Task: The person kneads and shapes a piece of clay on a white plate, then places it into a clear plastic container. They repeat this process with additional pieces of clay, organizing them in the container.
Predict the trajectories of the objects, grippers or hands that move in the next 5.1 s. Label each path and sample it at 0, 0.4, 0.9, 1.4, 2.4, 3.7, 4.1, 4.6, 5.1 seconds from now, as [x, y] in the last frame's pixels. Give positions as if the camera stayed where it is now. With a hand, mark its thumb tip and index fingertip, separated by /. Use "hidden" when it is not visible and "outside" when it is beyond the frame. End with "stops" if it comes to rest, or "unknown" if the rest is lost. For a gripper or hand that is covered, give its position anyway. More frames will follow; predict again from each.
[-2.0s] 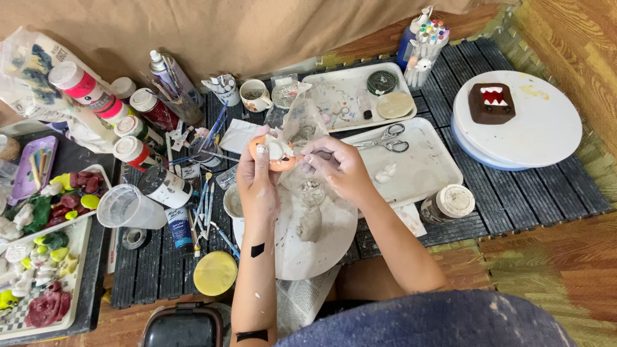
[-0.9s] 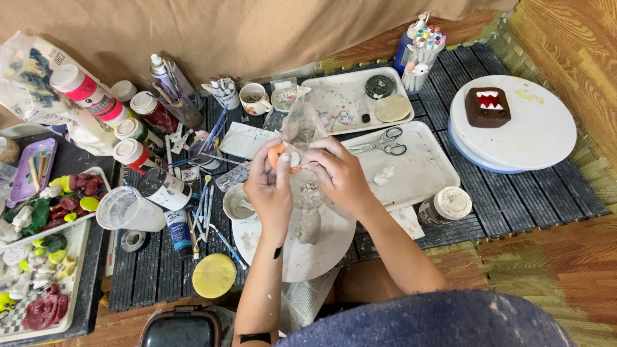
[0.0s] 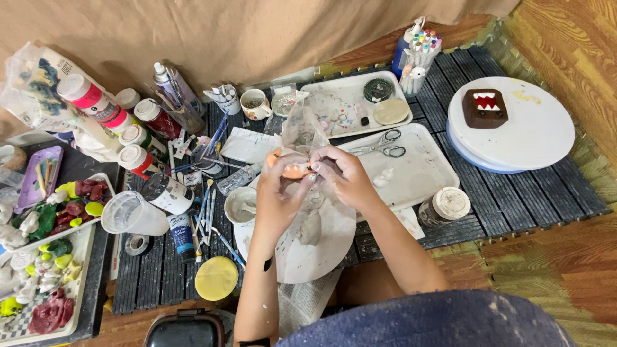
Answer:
white molded clay piece: [292, 158] [293, 156] [288, 160] [285, 167] [270, 199] [302, 203] [269, 189] [261, 182] [275, 172]
orange clay mold: [289, 168] [284, 166] [276, 169] [274, 173] [260, 201] [294, 203] [267, 198] [266, 192] [264, 181]
left hand: [309, 176]/[304, 161] [307, 177]/[304, 167] [302, 177]/[299, 168] [304, 181]/[301, 179] [280, 206]/[280, 176] [314, 208]/[315, 188] [279, 190]/[272, 165] [255, 185]/[258, 164] [275, 184]/[266, 168]
right hand: [314, 167]/[312, 165] [315, 170]/[315, 167] [312, 178]/[313, 173] [309, 185]/[313, 176] [361, 161]/[359, 151] [324, 199]/[323, 195] [361, 132]/[365, 132] [306, 181]/[300, 164] [293, 163]/[289, 156]

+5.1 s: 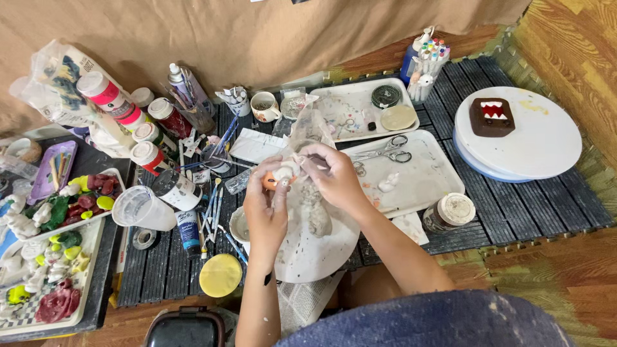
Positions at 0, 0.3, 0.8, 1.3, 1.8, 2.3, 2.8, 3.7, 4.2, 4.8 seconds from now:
white molded clay piece: [285, 172] [283, 177] [283, 175] [284, 171] [296, 159] [293, 176] [302, 186] [279, 159] [279, 166] [288, 172]
orange clay mold: [275, 180] [273, 186] [276, 189] [289, 182] [296, 174] [304, 165] [323, 171] [306, 133] [308, 135] [331, 138]
left hand: [285, 183]/[278, 166] [281, 187]/[269, 176] [280, 189]/[271, 185] [282, 184]/[274, 178] [295, 171]/[287, 160] [291, 172]/[281, 152] [301, 191]/[282, 160] [292, 159]/[284, 143] [290, 166]/[282, 153] [294, 175]/[286, 164]
right hand: [304, 164]/[300, 157] [304, 169]/[295, 165] [304, 169]/[298, 164] [310, 167]/[302, 161] [312, 159]/[308, 159] [312, 165]/[307, 163] [335, 155]/[329, 156] [301, 143]/[302, 123] [299, 143]/[299, 146] [321, 140]/[324, 134]

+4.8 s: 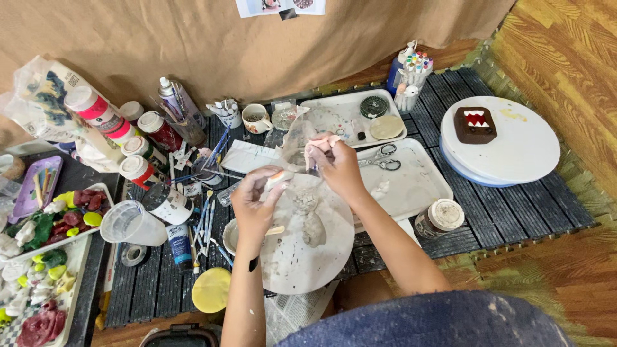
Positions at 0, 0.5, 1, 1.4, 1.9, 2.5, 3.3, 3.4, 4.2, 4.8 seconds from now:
white molded clay piece: [279, 180] [273, 177] [293, 189] [295, 184] [299, 190] [305, 193] [287, 187] [284, 187] [279, 180] [282, 178]
orange clay mold: [320, 146] hidden hidden hidden hidden hidden hidden hidden [364, 199] [364, 199]
left hand: [285, 183]/[276, 173] [278, 177]/[268, 164] [301, 198]/[297, 191] [298, 199]/[296, 196] [297, 206]/[299, 201] [300, 202]/[297, 200] [291, 193]/[273, 188] [287, 191]/[271, 186] [271, 175]/[281, 165] [273, 174]/[276, 162]
right hand: [310, 148]/[313, 142] [354, 198]/[346, 184] [310, 196]/[306, 186] [311, 196]/[309, 191] [310, 173]/[311, 170] [318, 151]/[315, 153] [360, 177]/[356, 170] [358, 167]/[356, 160] [296, 186]/[293, 175] [301, 179]/[299, 173]

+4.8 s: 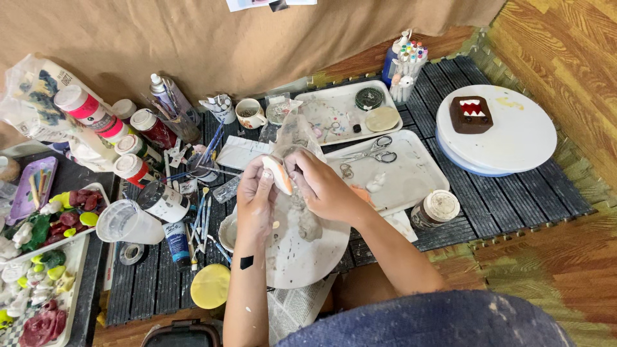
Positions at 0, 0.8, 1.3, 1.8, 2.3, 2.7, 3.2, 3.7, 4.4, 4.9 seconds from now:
white molded clay piece: [277, 174] [273, 173] [274, 172] [265, 185] [288, 209] [291, 215] [292, 211] [296, 221] [296, 224] [293, 219]
left hand: [267, 171]/[270, 158] [269, 174]/[261, 165] [270, 175]/[264, 168] [261, 187]/[254, 174] [292, 215]/[283, 201] [297, 220]/[290, 208] [290, 221]/[288, 214] [286, 231]/[290, 222] [286, 238]/[289, 223] [286, 229]/[281, 218]
right hand: [295, 175]/[293, 169] [296, 175]/[298, 163] [307, 166]/[308, 157] [354, 194]/[353, 180] [306, 205]/[306, 190] [314, 204]/[313, 196] [311, 218]/[312, 212] [313, 227]/[312, 222] [310, 232]/[313, 207] [316, 230]/[317, 214]

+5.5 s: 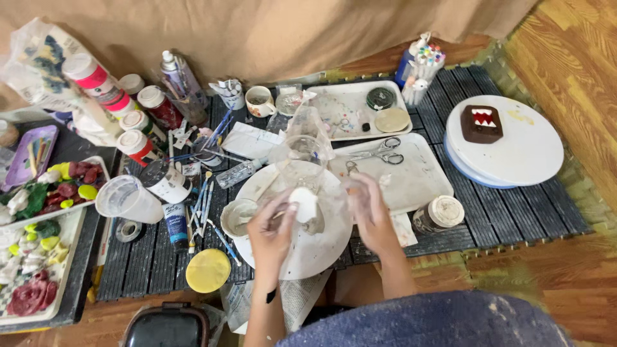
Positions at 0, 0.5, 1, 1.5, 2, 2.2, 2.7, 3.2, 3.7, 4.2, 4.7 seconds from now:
white molded clay piece: [304, 204] [330, 203] [327, 218] [333, 218] [333, 224] [332, 224] [345, 221] [372, 210] [360, 223] [363, 222] [385, 216]
left hand: [294, 209]/[290, 191] [312, 216]/[310, 206] [310, 219]/[308, 209] [313, 221]/[314, 211] [314, 227]/[311, 217] [313, 226]/[310, 221] [307, 214]/[306, 212] [345, 209]/[345, 197] [333, 240]/[344, 228] [336, 218]/[333, 217] [356, 191]/[354, 183]
right hand: [353, 199]/[355, 179] [333, 210]/[330, 195] [326, 230]/[329, 209] [333, 228]/[334, 208] [333, 233]/[331, 214] [334, 232]/[330, 214] [353, 229]/[349, 217] [374, 218]/[377, 208] [365, 228]/[361, 217] [379, 231]/[365, 219] [392, 224]/[400, 217]

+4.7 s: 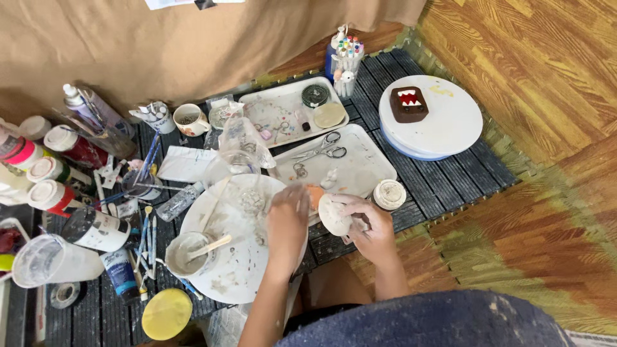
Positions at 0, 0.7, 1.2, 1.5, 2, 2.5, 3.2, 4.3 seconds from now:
white molded clay piece: [335, 214] [229, 147] [223, 159] [226, 160] [225, 170] [226, 172] [224, 179] [221, 172]
left hand: [304, 196]/[301, 188] [238, 158]/[212, 137] [221, 166]/[208, 154] [223, 168]/[209, 160] [226, 175]/[210, 162] [225, 179]/[213, 166] stops
right hand: [343, 220]/[347, 212] [251, 150]/[238, 127] [238, 156]/[224, 142] [241, 159]/[229, 143] [242, 169]/[229, 154] [238, 174]/[228, 163] [244, 184]/[232, 174] [237, 165]/[232, 157]

